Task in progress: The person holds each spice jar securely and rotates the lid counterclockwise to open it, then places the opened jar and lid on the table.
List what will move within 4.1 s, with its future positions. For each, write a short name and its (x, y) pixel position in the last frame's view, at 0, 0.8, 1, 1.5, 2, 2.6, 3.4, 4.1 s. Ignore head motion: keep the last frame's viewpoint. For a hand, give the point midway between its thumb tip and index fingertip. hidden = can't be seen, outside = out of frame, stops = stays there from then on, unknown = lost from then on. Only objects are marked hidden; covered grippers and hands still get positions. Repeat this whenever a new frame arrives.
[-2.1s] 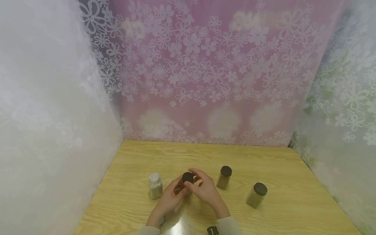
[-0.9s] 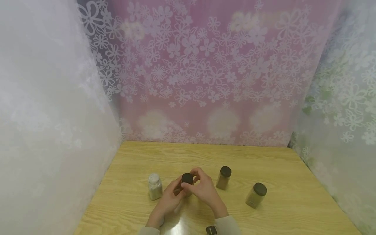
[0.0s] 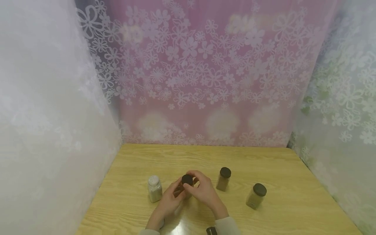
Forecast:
black spice jar lid: (187, 180) (187, 179) (187, 179) (187, 179) (188, 179) (191, 181) (193, 195) (192, 212)
right hand: (189, 178) (189, 177) (189, 178) (188, 179) (189, 179) (192, 181) (195, 197) (195, 213)

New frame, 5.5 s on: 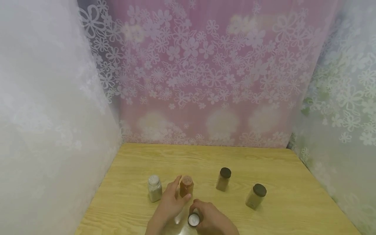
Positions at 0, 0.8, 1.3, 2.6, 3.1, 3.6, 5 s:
left hand: (190, 184) (209, 170) (223, 168) (226, 173) (224, 170) stops
right hand: (199, 221) (214, 190) (232, 164) (227, 170) stops

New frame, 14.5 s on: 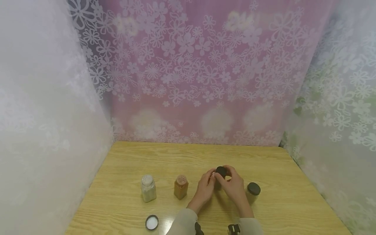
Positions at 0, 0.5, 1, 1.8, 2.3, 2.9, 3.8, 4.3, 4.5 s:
black spice jar lid: (221, 171) (221, 171) (221, 172) (221, 171) (222, 171) (223, 174) (223, 181) (221, 193) (219, 199)
right hand: (223, 169) (222, 169) (223, 169) (222, 169) (224, 169) (226, 173) (226, 181) (222, 192) (222, 198)

